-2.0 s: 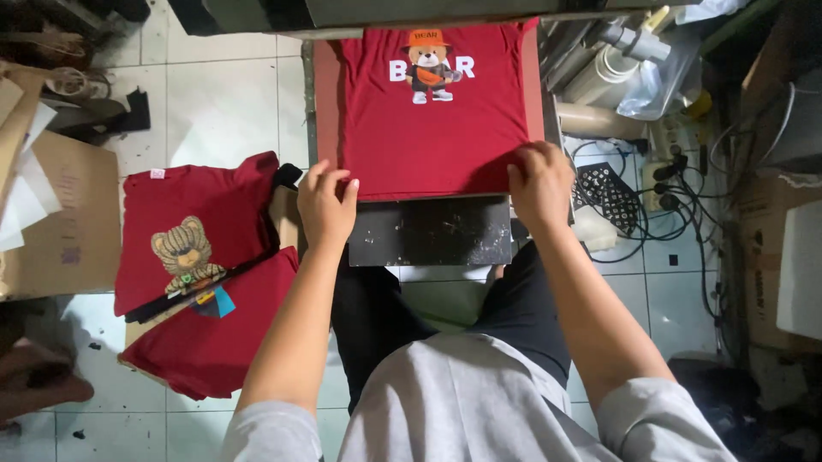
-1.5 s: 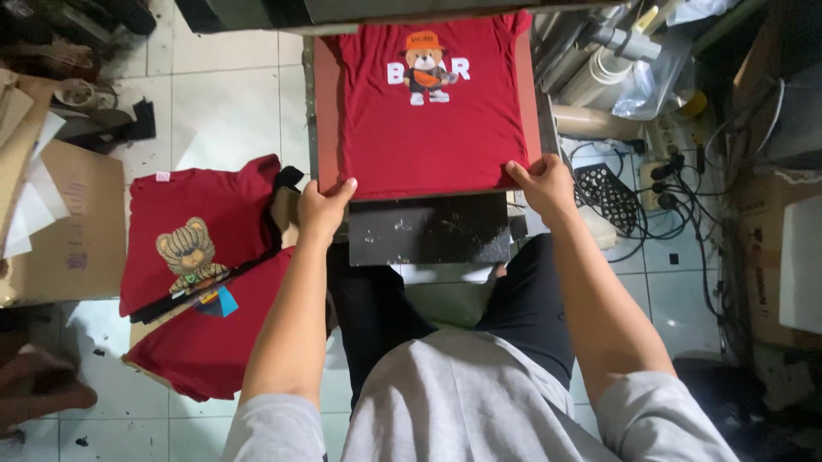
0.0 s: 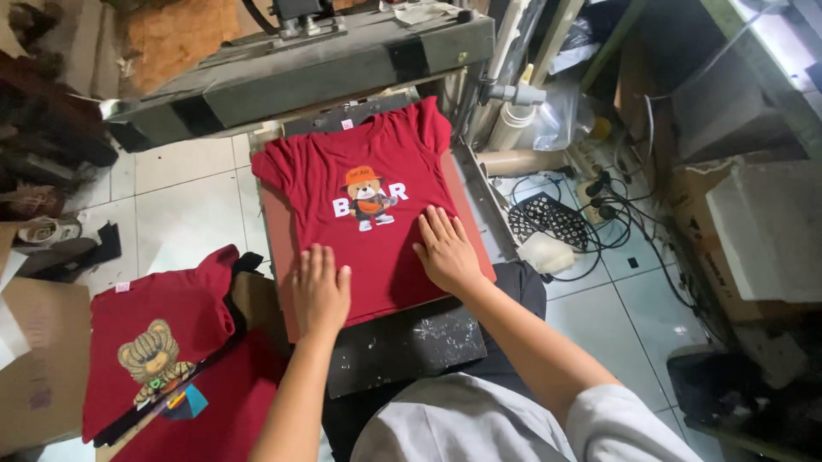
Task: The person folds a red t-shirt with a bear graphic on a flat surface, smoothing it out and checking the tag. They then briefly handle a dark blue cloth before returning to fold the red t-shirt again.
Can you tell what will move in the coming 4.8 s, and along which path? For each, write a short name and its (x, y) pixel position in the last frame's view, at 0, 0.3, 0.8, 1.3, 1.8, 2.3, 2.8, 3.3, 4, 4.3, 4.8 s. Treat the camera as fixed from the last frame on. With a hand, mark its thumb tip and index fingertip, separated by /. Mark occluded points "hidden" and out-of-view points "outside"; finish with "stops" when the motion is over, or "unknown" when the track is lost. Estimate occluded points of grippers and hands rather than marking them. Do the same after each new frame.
red t-shirt with orange-hat bear print: (366, 212) (366, 212) (367, 217) (370, 213) (370, 213) (370, 213) (369, 211) (380, 246) stops
left hand: (346, 269)/(329, 249) (383, 269)/(369, 242) (319, 265)/(307, 249) (363, 270)/(347, 243) (361, 271)/(346, 248) (302, 254)/(298, 254) (304, 260)/(300, 261) (319, 314)/(310, 318) (373, 268)/(355, 238) stops
right hand: (413, 247)/(420, 219) (390, 264)/(392, 229) (426, 229)/(427, 212) (394, 249)/(398, 214) (377, 259)/(379, 222) (452, 219)/(461, 219) (441, 209)/(452, 202) (462, 266)/(464, 240) (398, 259)/(399, 224) (382, 257)/(380, 221) (412, 245)/(415, 215)

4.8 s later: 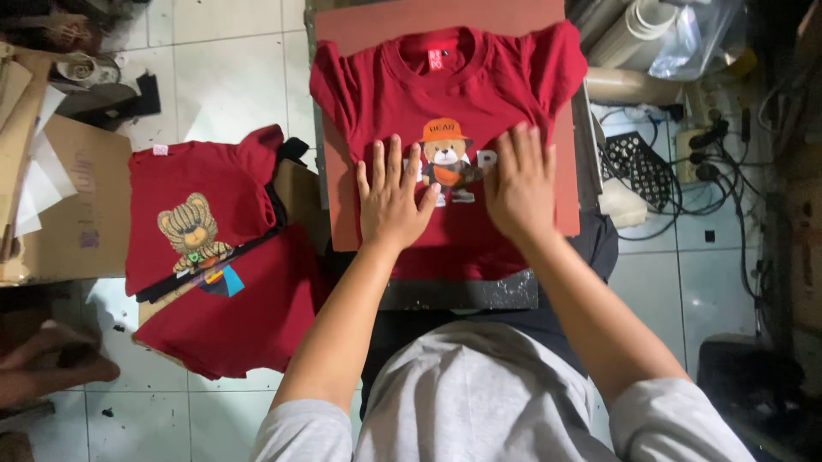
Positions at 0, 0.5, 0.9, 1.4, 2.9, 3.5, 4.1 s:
red t-shirt with orange-hat bear print: (447, 157) (454, 162) (460, 176) (451, 180) (478, 246) (471, 249) (470, 245)
left hand: (437, 187)/(417, 144) (438, 188)/(418, 145) (438, 188)/(417, 150) (418, 209)/(406, 183) (452, 261)/(454, 235) (461, 278)/(457, 261) (459, 276)/(456, 260)
right hand: (488, 169)/(501, 132) (455, 79)/(468, 45) (463, 198)/(472, 196) (458, 216)/(469, 199) (501, 276)/(506, 237) (484, 274)/(491, 265) (490, 264)/(498, 255)

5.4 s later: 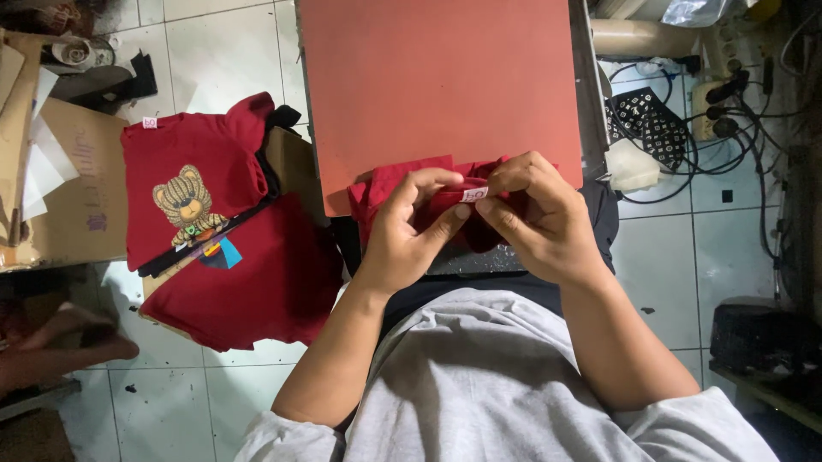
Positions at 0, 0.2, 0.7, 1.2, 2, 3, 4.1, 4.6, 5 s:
red t-shirt with orange-hat bear print: (456, 195) (453, 193) (459, 194) (450, 202) (472, 193) (373, 178) (305, 240) (324, 230) (300, 217)
red t-shirt with striped tan bear print: (193, 182) (193, 182) (193, 182) (193, 182) (193, 182) (193, 182) (193, 182) (181, 200) (108, 223)
black t-shirt with bear print: (205, 239) (205, 239) (205, 239) (205, 239) (205, 239) (205, 239) (205, 239) (208, 240) (154, 238)
left hand: (470, 208)/(464, 176) (466, 209)/(463, 196) (455, 213)/(455, 196) (462, 212)/(456, 200) (429, 220)/(428, 189) (280, 197)/(237, 178) (194, 237)/(183, 237) (160, 246)/(142, 262) (103, 251)/(83, 255)
right hand: (481, 197)/(486, 193) (485, 203)/(487, 197) (482, 212)/(483, 182) (495, 190)/(499, 168) (462, 255)/(465, 219) (366, 195)/(371, 171) (298, 224)/(277, 218) (302, 208)/(283, 201) (272, 175)/(237, 175)

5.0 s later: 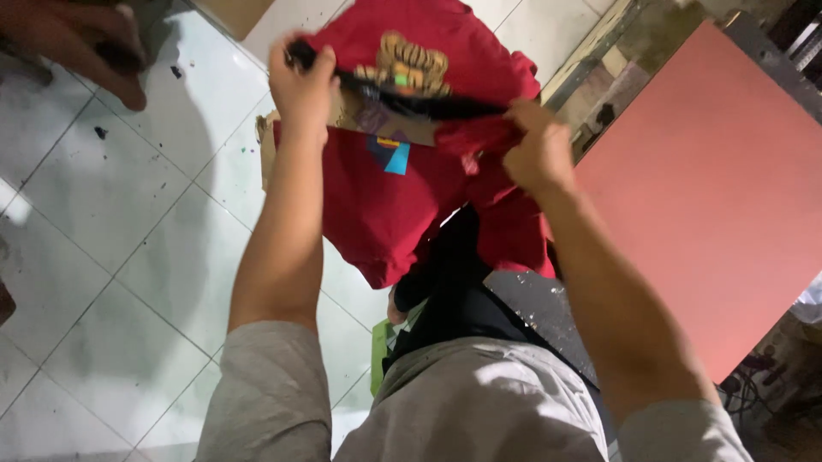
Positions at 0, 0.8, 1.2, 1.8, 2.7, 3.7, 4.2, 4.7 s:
red t-shirt with orange-hat bear print: (498, 193) (476, 222) (549, 159) (446, 40) (431, 73) stops
red t-shirt with striped tan bear print: (417, 62) (403, 197) (403, 197) (403, 197) (389, 169) (812, 374) outside outside
black t-shirt with bear print: (405, 100) (545, 247) stops
left hand: (328, 53)/(309, 37) (370, 157)/(347, 125) (471, 200)/(486, 147) (439, 53)/(421, 54) (359, 211)/(366, 209) (687, 434)/(759, 404) (669, 293)/(658, 300) (766, 310)/(783, 296)
right hand: (523, 144)/(500, 115) (509, 228)/(478, 197) (600, 141)/(613, 102) (534, 153)/(539, 126) (439, 215)/(442, 210) (698, 266)/(647, 202) (763, 357)/(766, 323) (798, 436)/(812, 394)

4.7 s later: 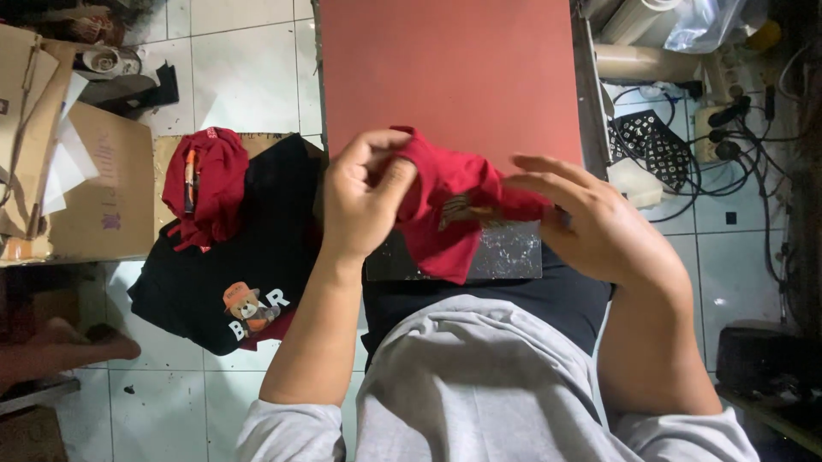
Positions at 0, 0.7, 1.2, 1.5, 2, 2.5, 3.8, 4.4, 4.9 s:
red t-shirt with striped tan bear print: (452, 199) (439, 208) (426, 210) (437, 207) (445, 215) (451, 215) (450, 221) (455, 228) (452, 227)
left hand: (415, 159)/(413, 140) (412, 193)/(415, 182) (416, 189)/(421, 175) (426, 187)/(428, 172) (454, 233)/(446, 169) (450, 198)/(438, 150) (446, 206)/(440, 187) (458, 212)/(450, 181) (441, 196)/(425, 173)
right hand: (543, 214)/(507, 181) (505, 167)/(508, 140) (468, 191)/(471, 168) (485, 171)/(487, 162) (477, 198)/(483, 195) (462, 205)/(468, 164) (459, 203)/(467, 163) (474, 191)/(487, 161) (475, 186)/(483, 152)

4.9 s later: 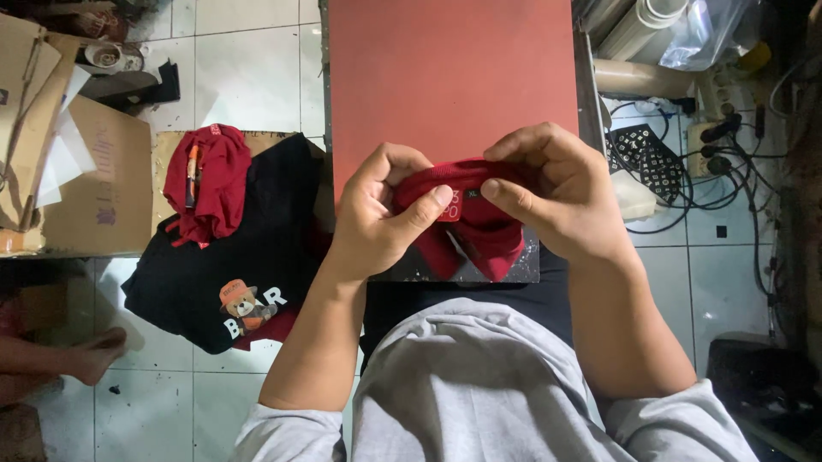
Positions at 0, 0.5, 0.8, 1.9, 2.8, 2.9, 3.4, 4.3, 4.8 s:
red t-shirt with striped tan bear print: (466, 216) (464, 216) (466, 215) (466, 190) (465, 165) (462, 178) (437, 197) (453, 206) (454, 206)
left hand: (448, 194)/(433, 170) (438, 194)/(443, 184) (459, 206)/(444, 176) (400, 171)/(379, 159) (359, 127)/(350, 121) (384, 143)/(366, 142) (408, 150)/(406, 150) (462, 195)/(457, 164) (449, 188)/(447, 148)
right hand: (481, 185)/(490, 153) (485, 181)/(488, 175) (477, 188)/(482, 160) (551, 159)/(559, 145) (596, 118)/(612, 111) (588, 120)/(601, 133) (462, 208)/(463, 157) (470, 181)/(473, 162) (474, 183)/(484, 164)

